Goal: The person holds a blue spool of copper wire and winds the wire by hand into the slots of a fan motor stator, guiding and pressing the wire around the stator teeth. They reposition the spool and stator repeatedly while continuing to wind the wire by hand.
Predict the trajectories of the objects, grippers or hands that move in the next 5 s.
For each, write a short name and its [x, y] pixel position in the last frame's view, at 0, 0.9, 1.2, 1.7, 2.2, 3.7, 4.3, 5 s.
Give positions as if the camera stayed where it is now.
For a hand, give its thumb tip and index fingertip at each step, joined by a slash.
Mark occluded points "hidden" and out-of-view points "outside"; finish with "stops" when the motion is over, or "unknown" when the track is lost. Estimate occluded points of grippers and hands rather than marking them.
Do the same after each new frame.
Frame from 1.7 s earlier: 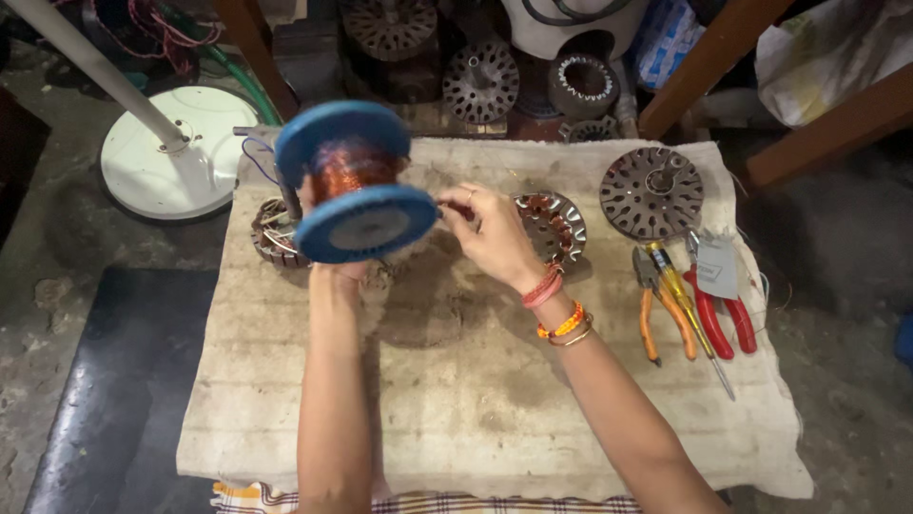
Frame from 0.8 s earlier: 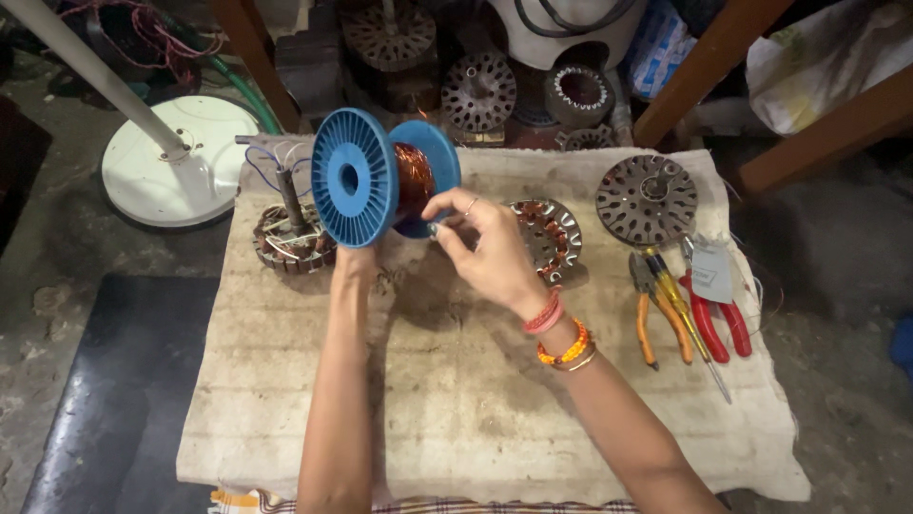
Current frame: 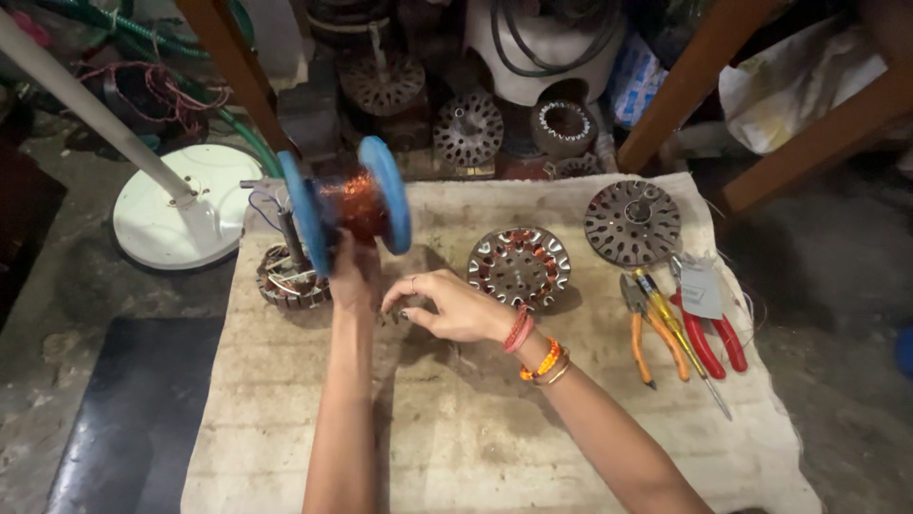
blue spool of copper wire: [347, 206] [353, 227] [376, 245] [374, 239] [417, 276] [420, 280] [403, 305] [416, 289]
left hand: [348, 213]/[343, 192] [378, 241]/[360, 222] [378, 254]/[351, 228] [392, 254]/[375, 240] [392, 257]/[412, 257] [386, 278]/[417, 261] [421, 316]/[400, 287] [381, 288]/[410, 271]
right hand: [408, 315]/[386, 306] [415, 312]/[394, 308] [480, 314]/[462, 278] [433, 348]/[434, 365] [454, 322]/[444, 304] [446, 334]/[438, 332] [514, 294]/[506, 290] [441, 363]/[438, 375]

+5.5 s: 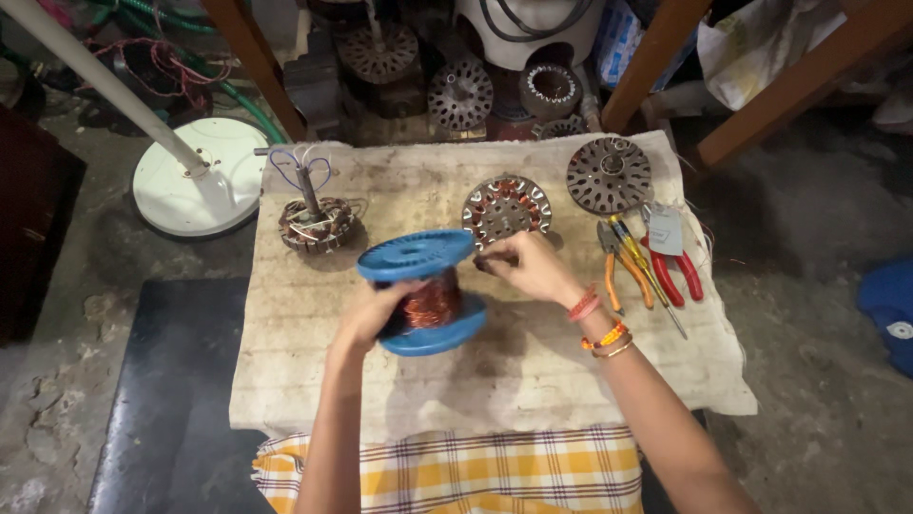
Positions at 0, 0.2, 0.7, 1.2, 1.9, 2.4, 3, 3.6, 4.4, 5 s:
blue spool of copper wire: [424, 291] [420, 268] [399, 247] [408, 238] [429, 278] [396, 264] [372, 258] [422, 262] [405, 237] [410, 229]
left hand: [421, 281]/[415, 261] [436, 274]/[418, 250] [418, 265]/[403, 251] [374, 244]/[403, 222] [443, 278]/[427, 257] [418, 270]/[394, 249] [390, 261]/[371, 251] [387, 250]/[417, 240] [423, 248]/[398, 229] [379, 227]/[417, 210]
right hand: [487, 263]/[476, 254] [494, 258]/[488, 250] [462, 303]/[448, 287] [450, 298]/[446, 313] [494, 265]/[490, 262] [504, 273]/[500, 263] [475, 315]/[459, 306] [461, 299]/[456, 291] [478, 271]/[474, 252] [450, 293]/[456, 288]

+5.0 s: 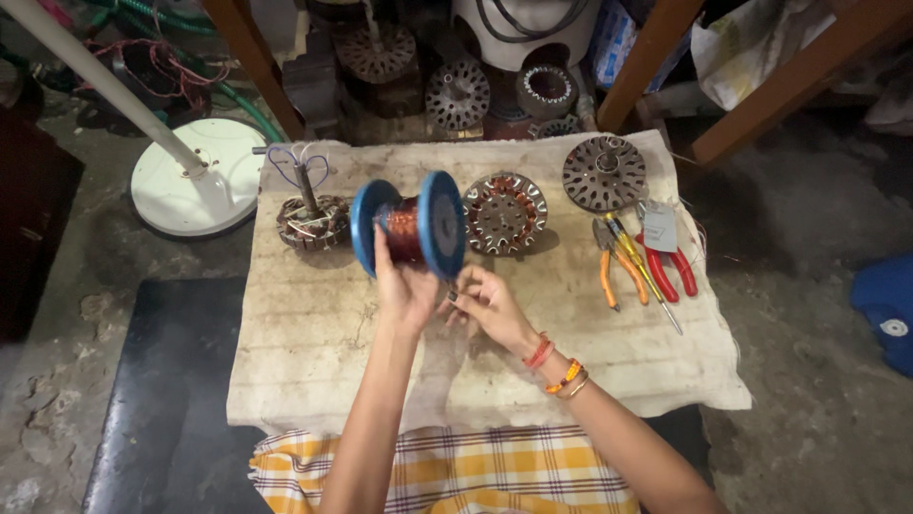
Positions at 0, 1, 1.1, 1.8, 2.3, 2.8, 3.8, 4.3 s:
blue spool of copper wire: [408, 228] [420, 253] [413, 245] [404, 233] [423, 237] [435, 262] [409, 235] [424, 260]
left hand: [376, 226]/[414, 210] [435, 264]/[419, 243] [430, 261]/[408, 237] [402, 237]/[395, 220] [386, 235]/[421, 220] [443, 265]/[433, 241] [369, 236]/[414, 219] [407, 242]/[418, 238]
right hand: [448, 292]/[453, 287] [487, 265]/[491, 258] [484, 273]/[486, 265] [453, 308]/[458, 287] [466, 279]/[473, 255] [501, 233]/[517, 212] [464, 285]/[471, 270] [490, 257]/[492, 239]

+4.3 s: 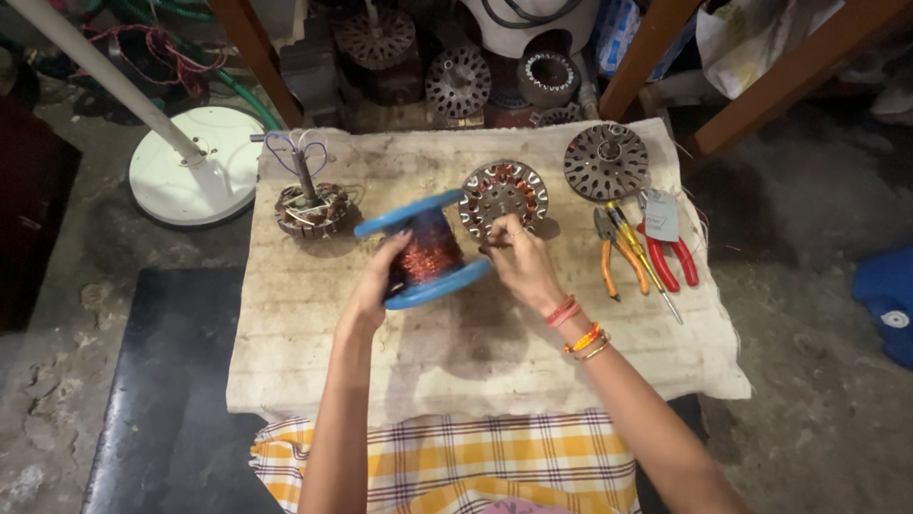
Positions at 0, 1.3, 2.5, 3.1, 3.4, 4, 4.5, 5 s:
blue spool of copper wire: [424, 250] [393, 220] stops
partly wound fan stator with copper coils: [504, 200] [498, 201] [517, 215] stops
left hand: [407, 232]/[418, 228] [444, 259]/[400, 257] [503, 216]/[485, 176] [501, 223]/[481, 178] stops
right hand: [490, 247]/[493, 229] [476, 225]/[464, 212] [524, 165]/[507, 125] [512, 146]/[503, 107] [513, 161]/[514, 96] [504, 173]/[502, 111] [522, 155]/[531, 99] [523, 184]/[506, 125]

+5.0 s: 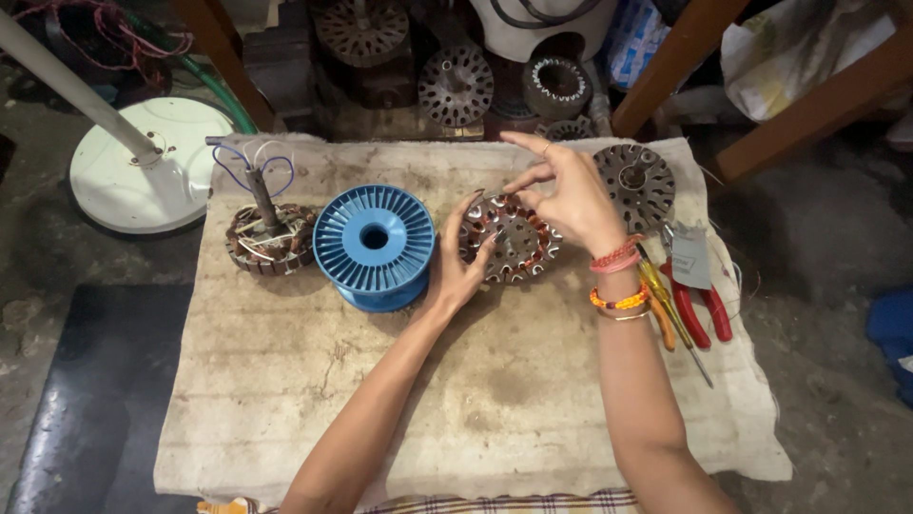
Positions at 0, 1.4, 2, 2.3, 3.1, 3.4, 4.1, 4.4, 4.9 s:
right hand: [522, 201]/[505, 136] [509, 205]/[502, 117] [534, 178]/[524, 109] [522, 167]/[515, 103] [506, 188]/[511, 118] [506, 180]/[506, 116] [543, 162]/[551, 114] [534, 173]/[544, 100] [529, 191]/[516, 138]

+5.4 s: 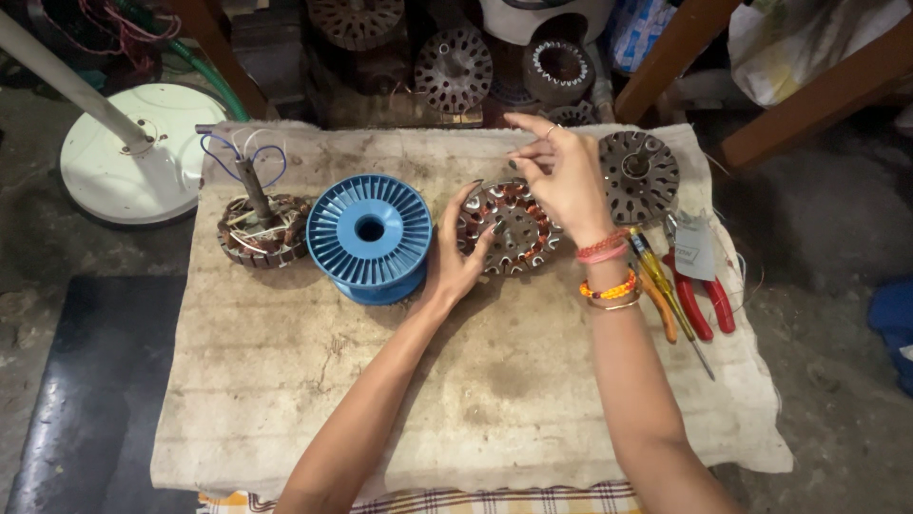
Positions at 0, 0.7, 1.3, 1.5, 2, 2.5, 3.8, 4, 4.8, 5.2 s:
right hand: [516, 158]/[509, 113] [516, 155]/[515, 99] [495, 178]/[512, 83] [509, 198]/[507, 109] [537, 165]/[528, 101] [516, 152]/[519, 88] [499, 194]/[485, 126] [514, 184]/[492, 131] [514, 158]/[509, 101] [497, 163]/[498, 104]

